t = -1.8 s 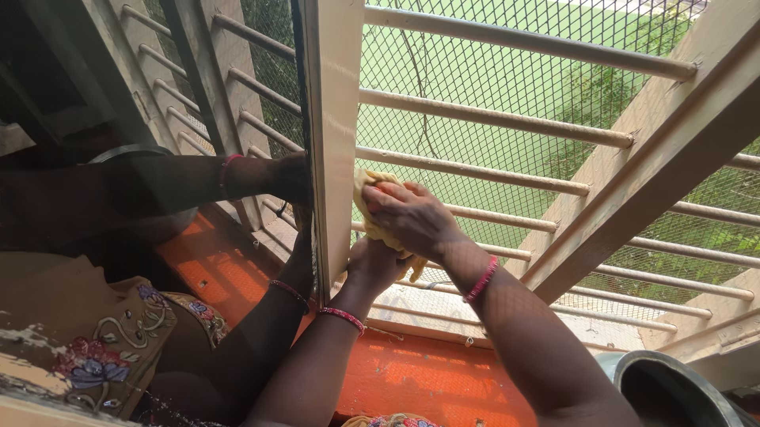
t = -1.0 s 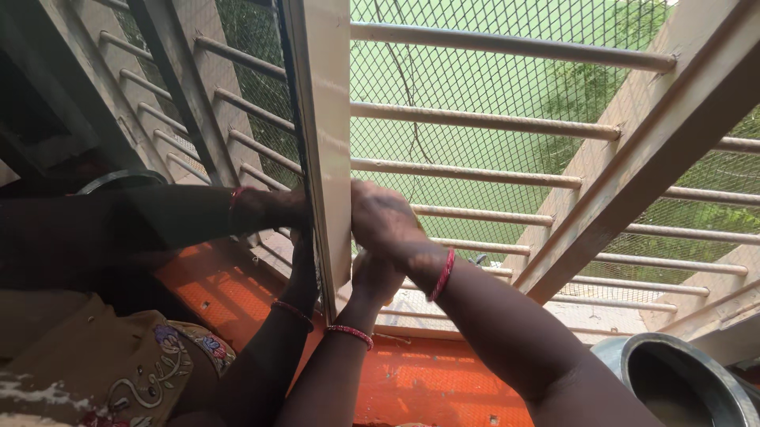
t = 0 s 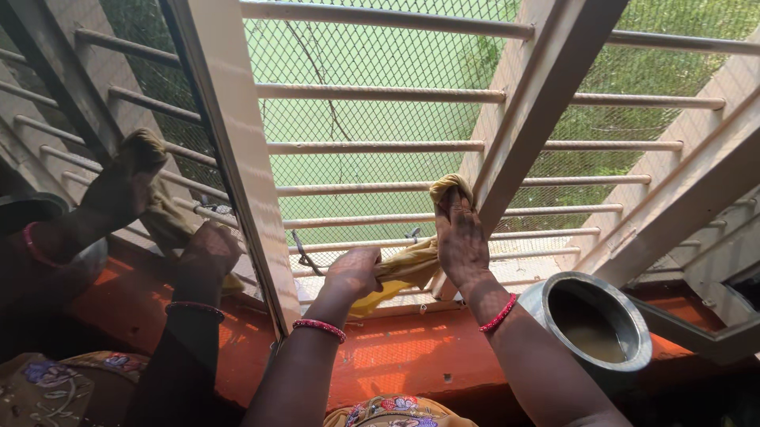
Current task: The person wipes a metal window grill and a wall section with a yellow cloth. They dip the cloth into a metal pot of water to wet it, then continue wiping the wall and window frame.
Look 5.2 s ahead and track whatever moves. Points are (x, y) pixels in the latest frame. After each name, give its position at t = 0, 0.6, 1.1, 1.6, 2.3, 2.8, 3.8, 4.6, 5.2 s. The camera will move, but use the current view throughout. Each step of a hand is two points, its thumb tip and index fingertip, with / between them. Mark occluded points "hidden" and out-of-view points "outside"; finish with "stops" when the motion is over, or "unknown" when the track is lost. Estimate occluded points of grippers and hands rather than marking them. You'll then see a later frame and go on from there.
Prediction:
yellow cloth: (410, 263) (491, 223) (505, 219) (477, 217) (464, 186) (495, 188) (495, 191) (494, 197) (498, 157)
left hand: (381, 289)/(374, 266) (495, 203)/(493, 151) (493, 224)/(495, 166) (479, 243)/(469, 192) (502, 218)/(499, 169) (492, 187)/(484, 174) (510, 205)/(478, 156) (504, 192)/(465, 167) (527, 181)/(515, 135)
right hand: (443, 223)/(438, 197) (479, 223)/(527, 190) (512, 198)/(534, 158) (501, 211)/(496, 198) (504, 191)/(503, 184) (504, 191)/(503, 188) (502, 195)/(507, 201) (503, 196)/(507, 202) (506, 201)/(506, 187)

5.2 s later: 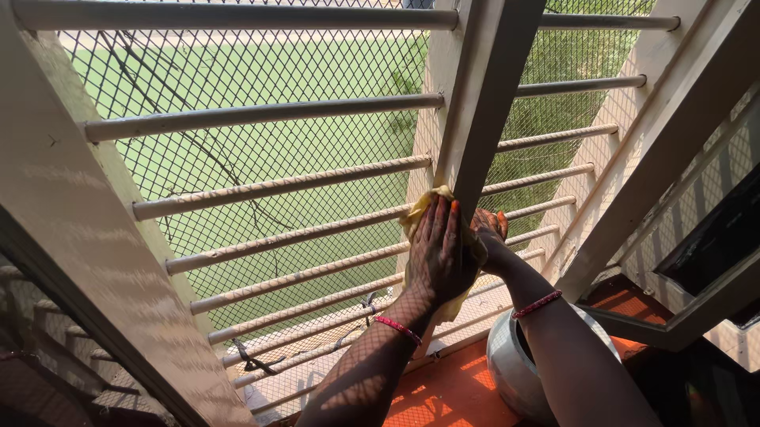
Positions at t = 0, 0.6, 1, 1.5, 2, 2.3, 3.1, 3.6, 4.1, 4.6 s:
yellow cloth: (439, 225) (430, 258) (431, 305) (398, 344) (392, 309) (371, 281) (344, 330) (342, 332) (326, 335) (279, 351)
left hand: (473, 244)/(451, 202) (446, 274)/(438, 240) (424, 308)/(427, 274) (378, 315)/(353, 287) (374, 319)/(360, 286) (374, 320)/(359, 286) (241, 349)/(229, 337) (252, 295)/(234, 275) (268, 355)/(253, 332) (281, 366)/(257, 351)
right hand: (455, 252)/(452, 236) (457, 243)/(457, 243) (450, 259)/(464, 224) (420, 325)/(438, 294) (377, 276)/(375, 252) (345, 291)/(349, 247) (368, 285)/(348, 261) (372, 305)/(342, 256) (352, 305)/(343, 260) (213, 342)/(201, 311)

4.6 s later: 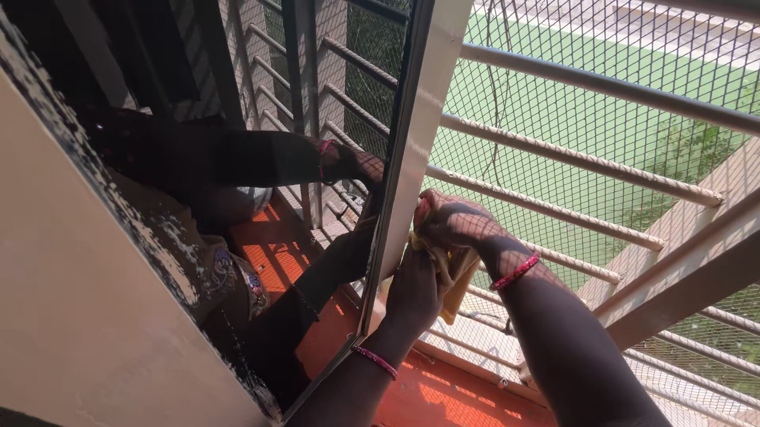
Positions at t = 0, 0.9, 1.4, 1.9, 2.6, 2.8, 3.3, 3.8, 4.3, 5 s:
yellow cloth: (449, 267) (438, 272) (448, 268) (448, 266) (441, 271) (423, 260) (416, 236) (418, 231) (410, 253) (398, 263)
left hand: (441, 280)/(432, 258) (425, 278)/(426, 263) (439, 291)/(424, 283) (434, 288)/(417, 255) (440, 292)/(437, 274) (435, 298)/(429, 277) (418, 287)/(420, 286) (413, 285)/(416, 275) (420, 287)/(424, 277) (432, 294)/(415, 270)
right hand: (418, 226)/(420, 203) (407, 222)/(408, 211) (469, 251)/(467, 235) (415, 218)/(420, 200) (440, 275)/(447, 251) (428, 257)/(429, 252) (400, 258)/(403, 223) (400, 271)/(403, 235) (408, 249)/(406, 237) (407, 244)/(409, 237)

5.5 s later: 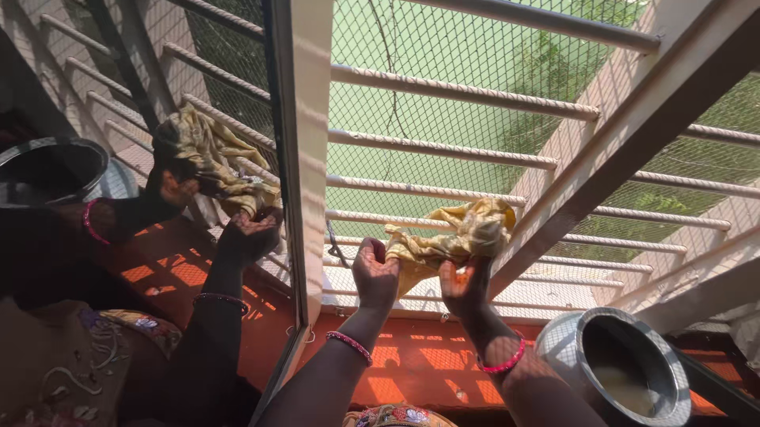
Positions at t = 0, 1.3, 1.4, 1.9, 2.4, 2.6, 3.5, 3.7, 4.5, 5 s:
yellow cloth: (442, 241) (562, 213) (544, 224) (549, 247) (505, 252) (497, 257) (492, 268) (502, 250) (488, 264) (498, 269)
left hand: (395, 262)/(384, 251) (546, 242)/(551, 202) (528, 254)/(536, 221) (512, 281)/(522, 249) (471, 289)/(487, 264) (470, 281)/(486, 264) (467, 265)/(467, 245) (467, 265)/(463, 243) (465, 264)/(463, 237) (469, 268)/(469, 249)
right hand: (447, 261)/(465, 237) (564, 211)/(603, 197) (549, 228)/(584, 215) (569, 251)/(609, 238) (501, 248)/(514, 244) (502, 260)/(519, 251) (489, 266)/(493, 242) (478, 225)/(483, 205) (496, 270)/(496, 238) (513, 270)/(510, 243)

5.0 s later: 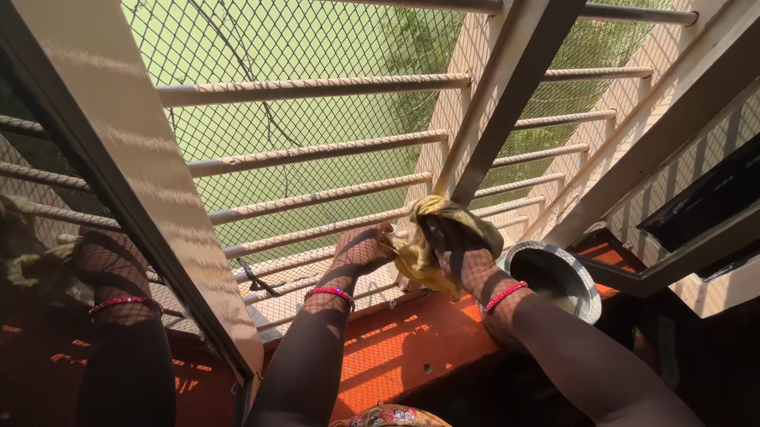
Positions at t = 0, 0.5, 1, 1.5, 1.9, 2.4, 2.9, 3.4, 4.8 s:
yellow cloth: (425, 247) (409, 264) (408, 267) (440, 230) (405, 266) (367, 275) (306, 324) (284, 330) (278, 324)
left hand: (398, 257)/(393, 237) (392, 253)/(387, 232) (389, 257)/(386, 246) (399, 249)/(390, 243) (388, 248)/(391, 233) (357, 285)/(351, 274) (305, 353)/(307, 348) (284, 351)/(278, 340) (283, 338)/(272, 318)
right hand: (438, 243)/(428, 219) (404, 255)/(409, 239) (407, 255)/(410, 233) (449, 214)/(445, 191) (414, 294)/(411, 272) (369, 299)/(368, 268) (286, 312)/(258, 276) (238, 300)/(236, 280) (251, 310)/(234, 282)

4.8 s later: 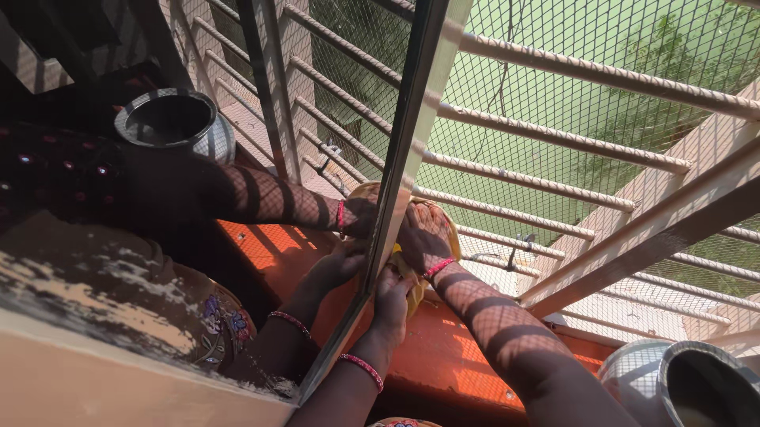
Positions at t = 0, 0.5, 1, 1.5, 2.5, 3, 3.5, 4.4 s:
yellow cloth: (413, 261) (426, 244) (433, 237) (513, 272) (560, 268) (528, 270) (530, 270) (519, 272)
left hand: (412, 274)/(410, 254) (428, 287)/(409, 255) (422, 284)/(399, 251) (494, 320)/(489, 273) (504, 262)/(531, 245) (506, 264)/(528, 244) (506, 262)/(526, 238) (480, 286)/(510, 265)
right hand: (400, 238)/(398, 210) (447, 249)/(437, 233) (406, 245)/(411, 209) (523, 273)/(535, 257) (588, 271)/(606, 242) (556, 274)/(560, 252) (553, 254)/(562, 234) (523, 302)/(534, 284)

